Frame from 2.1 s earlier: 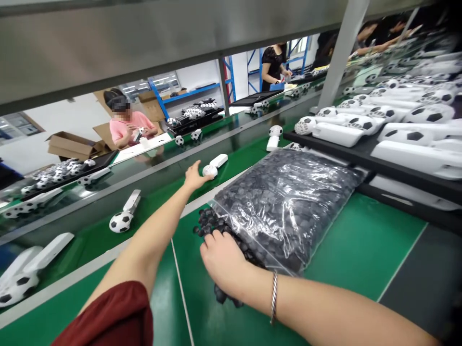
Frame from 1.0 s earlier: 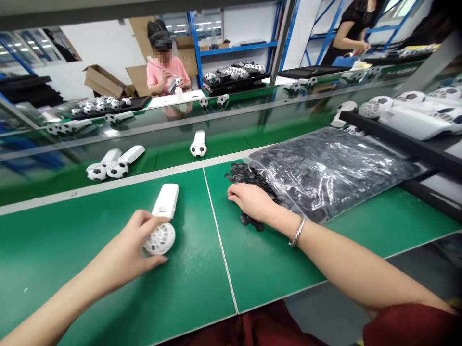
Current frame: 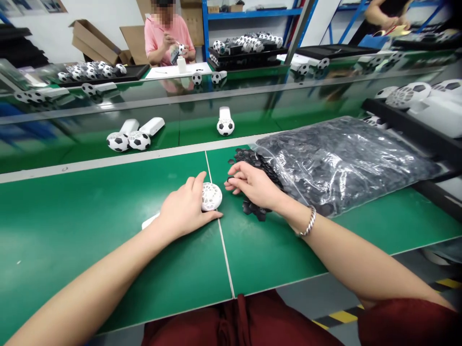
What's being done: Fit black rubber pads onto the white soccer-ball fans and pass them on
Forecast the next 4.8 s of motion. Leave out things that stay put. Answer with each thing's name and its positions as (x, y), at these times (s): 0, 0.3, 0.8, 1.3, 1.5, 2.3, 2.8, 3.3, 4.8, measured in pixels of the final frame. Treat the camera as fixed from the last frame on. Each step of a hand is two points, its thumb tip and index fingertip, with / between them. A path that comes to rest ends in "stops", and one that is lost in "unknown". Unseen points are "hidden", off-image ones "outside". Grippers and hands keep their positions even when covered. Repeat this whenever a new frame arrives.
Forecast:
white soccer-ball fan: (199, 202) (203, 199) (204, 198) (206, 197) (206, 199) (195, 192) (195, 192) (195, 191) (201, 193)
black rubber pad: (230, 179) (223, 185) (210, 207) (210, 205) (211, 206) (200, 203) (199, 202) (198, 203) (201, 208)
black rubber pad: hidden hidden hidden hidden hidden (233, 177) (217, 205) (217, 202) (218, 209)
left hand: (220, 213)/(204, 175) (216, 211)/(207, 178) (219, 212)/(211, 182) (219, 208)/(211, 185) (217, 212)/(211, 184) (193, 199)/(213, 178) (216, 214)/(211, 182) (219, 208)/(211, 183) (222, 214)/(217, 186)
right hand: (229, 181)/(227, 177) (225, 185)/(224, 186) (214, 206)/(217, 206) (213, 207)/(211, 185) (218, 192)/(218, 179) (235, 181)/(231, 180) (222, 203)/(217, 207) (217, 203)/(221, 196) (224, 179)/(224, 173)

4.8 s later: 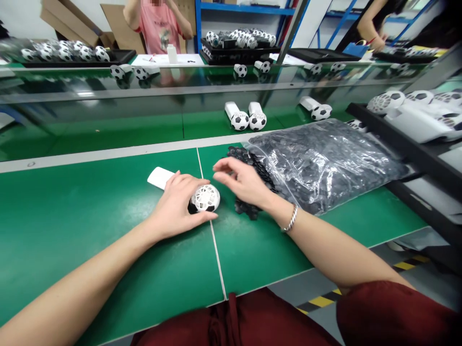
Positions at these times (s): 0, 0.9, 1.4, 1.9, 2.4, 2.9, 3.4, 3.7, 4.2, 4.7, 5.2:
white soccer-ball fan: (192, 192) (194, 188) (191, 187) (189, 188) (182, 179) (191, 175) (192, 180) (196, 190) (201, 189) (202, 190) (202, 177)
black rubber pad: (210, 209) (191, 213) hidden hidden hidden hidden hidden hidden hidden hidden hidden
black rubber pad: hidden (224, 177) (206, 209) (204, 210) (189, 198) (181, 198) hidden hidden hidden hidden hidden
black rubber pad: hidden hidden hidden hidden hidden (233, 186) (224, 181) (220, 183) (204, 204) (203, 206) (197, 197)
left hand: (214, 213)/(209, 185) (207, 216)/(213, 194) (210, 216)/(213, 196) (205, 214)/(212, 194) (194, 206)/(198, 182) (191, 201)/(197, 180) (197, 200)/(193, 180) (195, 207)/(200, 187) (200, 211)/(208, 189) (203, 210)/(209, 190) (198, 197)/(201, 175)
right hand: (217, 177)/(217, 171) (226, 178)/(222, 176) (206, 212)/(208, 210) (205, 212)/(208, 208) (230, 175)/(234, 174) (234, 189)/(232, 189) (229, 183)/(221, 181) (222, 185)/(216, 184) (208, 205)/(208, 207) (205, 205)/(208, 207) (213, 190)/(218, 190)

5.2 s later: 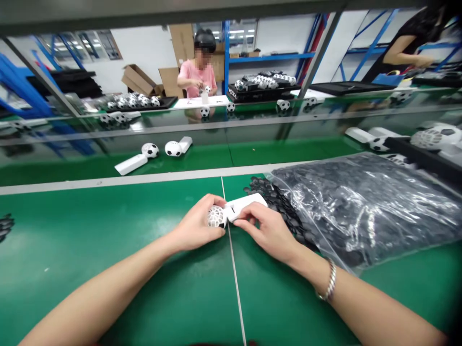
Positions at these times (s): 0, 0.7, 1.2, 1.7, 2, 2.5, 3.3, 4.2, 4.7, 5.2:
white soccer-ball fan: (231, 210) (254, 140) stops
white soccer-ball fan: (178, 147) (196, 139) (179, 168) (191, 232) (187, 238) (198, 225) (214, 239) (218, 238) (215, 224) (216, 221)
black rubber pad: hidden hidden hidden hidden hidden (251, 205) (233, 233) (233, 232) (217, 232) (218, 230)
black rubber pad: hidden hidden hidden hidden hidden hidden hidden hidden (260, 214) (252, 208)
left hand: (222, 224)/(226, 203) (204, 150)/(201, 137) (185, 180)/(180, 165) (182, 253)/(201, 229) (200, 264)/(199, 234) (220, 227)/(201, 212) (239, 240)/(230, 205) (230, 236)/(226, 203) (210, 227)/(233, 208) (211, 225)/(230, 206)
right hand: (237, 220)/(241, 219) (258, 209)/(256, 206) (263, 205)/(260, 203) (262, 207)/(259, 207) (260, 206)/(255, 203) (253, 206)/(250, 207) (235, 235)/(238, 234) (250, 205)/(248, 199) (262, 214)/(260, 213) (254, 210)/(251, 211)

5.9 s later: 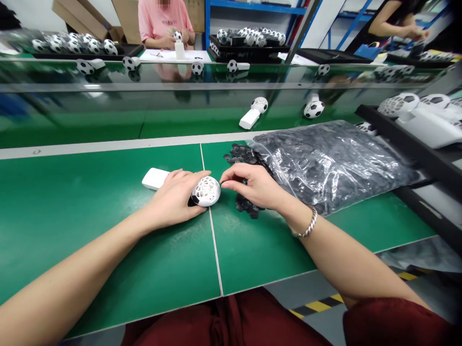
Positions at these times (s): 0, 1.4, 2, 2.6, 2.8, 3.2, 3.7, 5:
white soccer-ball fan: (191, 187) (191, 189) (195, 185) (201, 182) (202, 182) (200, 180) (201, 177) (206, 182)
black rubber pad: (222, 184) (210, 202) (199, 205) (190, 205) (193, 204) (193, 202) hidden hidden
black rubber pad: hidden hidden (239, 181) (220, 190) (219, 188) (211, 200) (212, 199) hidden
left hand: (206, 206)/(211, 175) (217, 210)/(210, 181) (211, 211)/(214, 183) (198, 210)/(215, 185) (202, 211)/(215, 183) (217, 209)/(215, 183) (214, 204)/(216, 187) (206, 206)/(202, 179)
right hand: (223, 184)/(222, 185) (222, 180)/(220, 173) (240, 183)/(239, 184) (224, 192)/(216, 191) (224, 188)/(219, 190) (214, 200)/(217, 200) (209, 203)/(217, 196) (224, 181)/(220, 181)

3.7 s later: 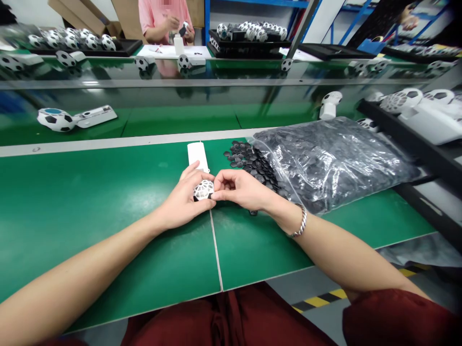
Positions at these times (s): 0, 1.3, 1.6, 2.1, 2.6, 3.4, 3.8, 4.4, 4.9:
white soccer-ball fan: (201, 175) (207, 180) (211, 181) (211, 181) (201, 177) (108, 92) (230, 98) stops
black rubber pad: hidden (220, 178) (208, 193) (204, 196) (192, 189) hidden hidden hidden hidden
left hand: (213, 201)/(216, 184) (206, 204)/(201, 177) (202, 202)/(205, 181) (206, 200)/(206, 181) (191, 191)/(193, 174) (139, 116)/(125, 112) unknown
right hand: (209, 201)/(217, 194) (223, 178)/(220, 179) (211, 195)/(210, 196) (205, 196)/(209, 197) (208, 186)/(214, 182) (230, 175)/(232, 165) (230, 175)/(229, 167) (237, 161)/(231, 159) (233, 158)/(234, 153)

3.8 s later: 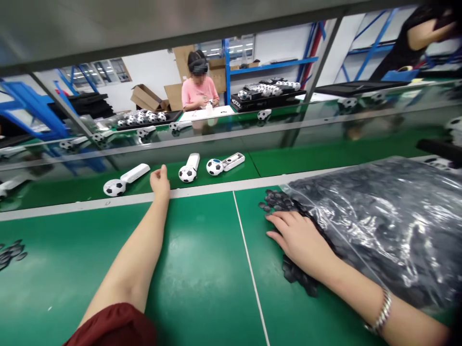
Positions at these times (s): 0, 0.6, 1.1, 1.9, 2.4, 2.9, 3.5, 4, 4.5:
black rubber pad: hidden hidden (273, 217) (275, 230) (272, 225) (264, 233) (261, 233) (262, 232) (262, 229)
right hand: (270, 230)/(267, 219) (279, 217)/(271, 214) (275, 217)/(275, 210) (280, 233)/(276, 227) (276, 230)/(269, 221) (268, 236)/(261, 231) (266, 240)/(260, 233) (267, 236)/(262, 230) (268, 231)/(261, 225)

